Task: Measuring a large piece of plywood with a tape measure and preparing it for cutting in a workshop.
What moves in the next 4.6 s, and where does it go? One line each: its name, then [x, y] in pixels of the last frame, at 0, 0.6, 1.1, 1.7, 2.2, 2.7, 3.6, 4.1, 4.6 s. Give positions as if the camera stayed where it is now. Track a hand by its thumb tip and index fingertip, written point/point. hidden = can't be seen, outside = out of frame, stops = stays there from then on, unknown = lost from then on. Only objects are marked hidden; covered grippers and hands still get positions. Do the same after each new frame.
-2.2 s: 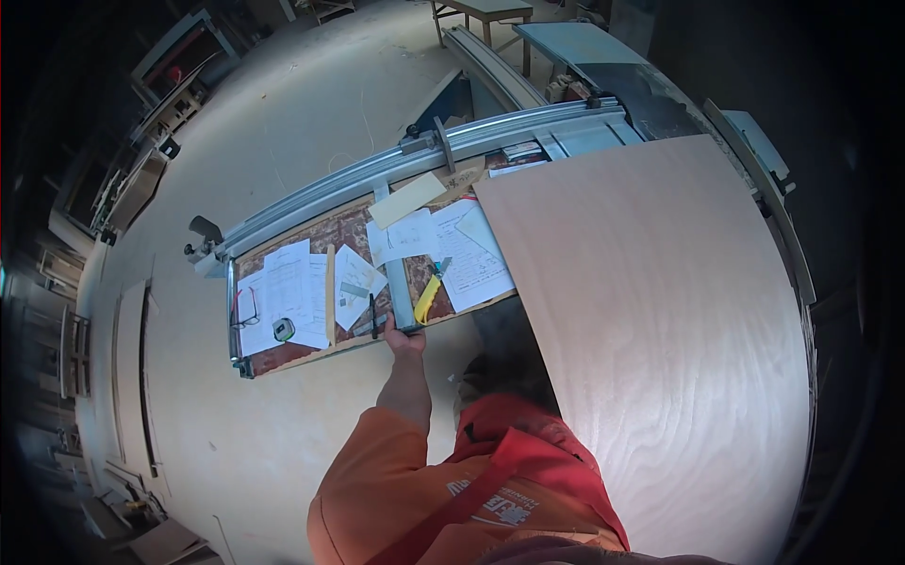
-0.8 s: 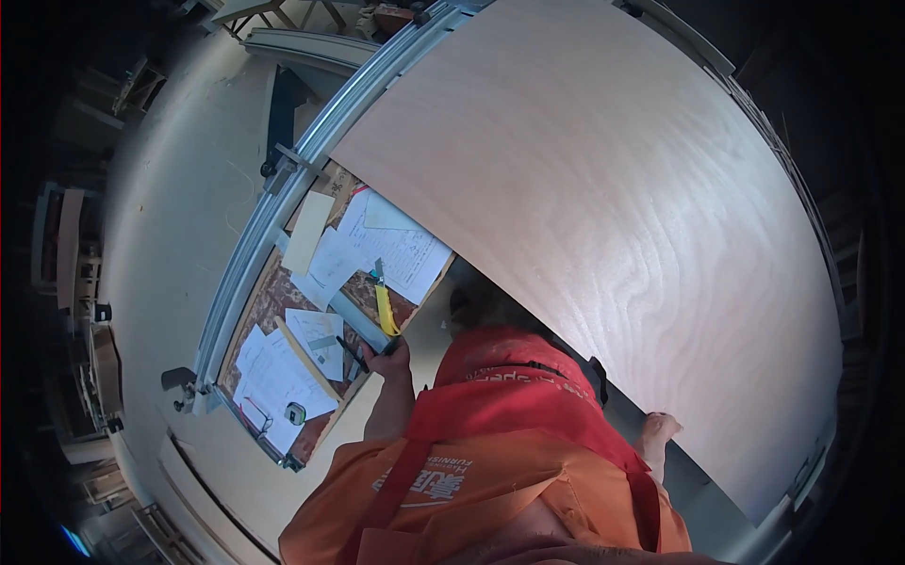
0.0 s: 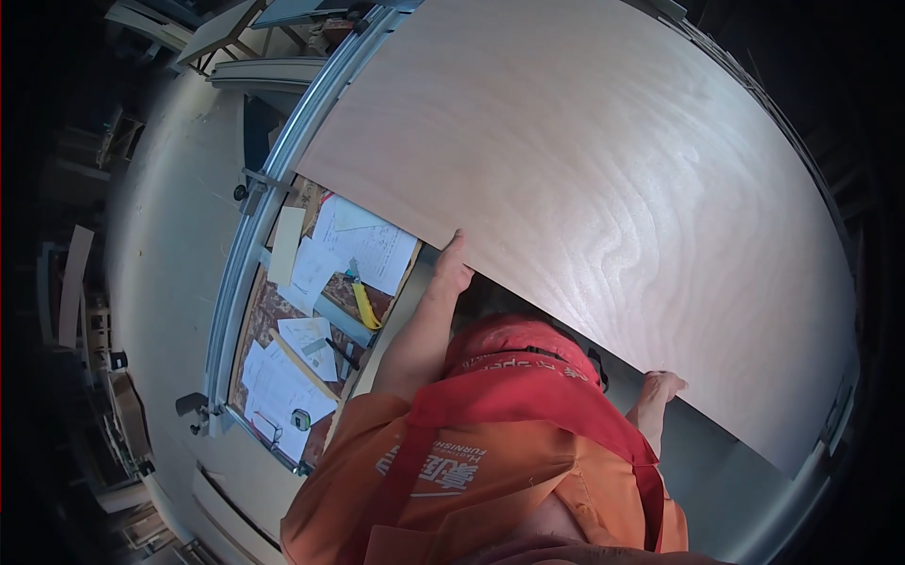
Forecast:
large plywood sheet: [622, 191] [621, 210] [598, 203] [605, 204] [578, 180] [599, 199] [477, 162] stops
left hand: [460, 228]/[471, 231] [459, 242]/[466, 243] [459, 248]/[467, 251] [458, 247]/[465, 250] [463, 252]/[468, 255] [460, 248]/[466, 250] [351, 289]/[362, 298] [247, 169]/[247, 183] [253, 184]/[244, 187]
right hand: [686, 382]/[662, 383] [690, 389]/[667, 386] [687, 393]/[668, 389] [677, 392]/[656, 390] [682, 390]/[664, 384] [659, 383]/[655, 396] [657, 322]/[672, 324] [628, 376]/[632, 393] [592, 430]/[586, 431]

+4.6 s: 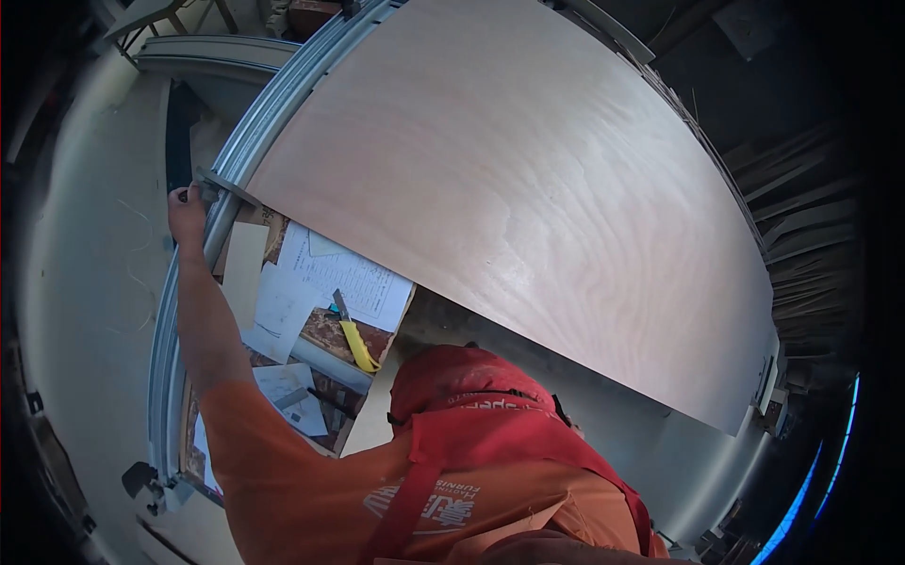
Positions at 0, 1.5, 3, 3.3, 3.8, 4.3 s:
green tape measure: hidden [264, 471] [649, 441] [658, 472] [684, 469] [734, 430]
left hand: [201, 182]/[185, 186] [251, 451]/[243, 456] [654, 426]/[652, 433] [661, 458]/[658, 468] [684, 462]/[679, 469] [731, 431]/[734, 420]
right hand: [573, 431]/[564, 432] [474, 518]/[472, 522] [519, 505]/[511, 504] [577, 519]/[572, 519] [593, 522]/[589, 525] [638, 506]/[635, 509]

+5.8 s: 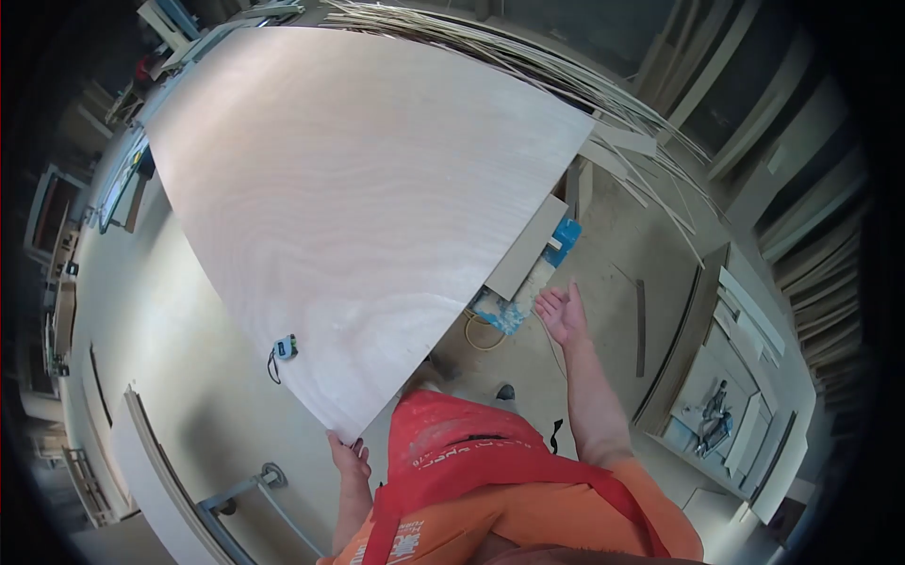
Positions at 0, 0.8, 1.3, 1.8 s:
large plywood sheet: [339, 177] [312, 160] [323, 158] [327, 162]
right hand: [574, 280]/[549, 288] [545, 237]/[518, 237] [547, 245]/[522, 243] [545, 250]/[522, 249]

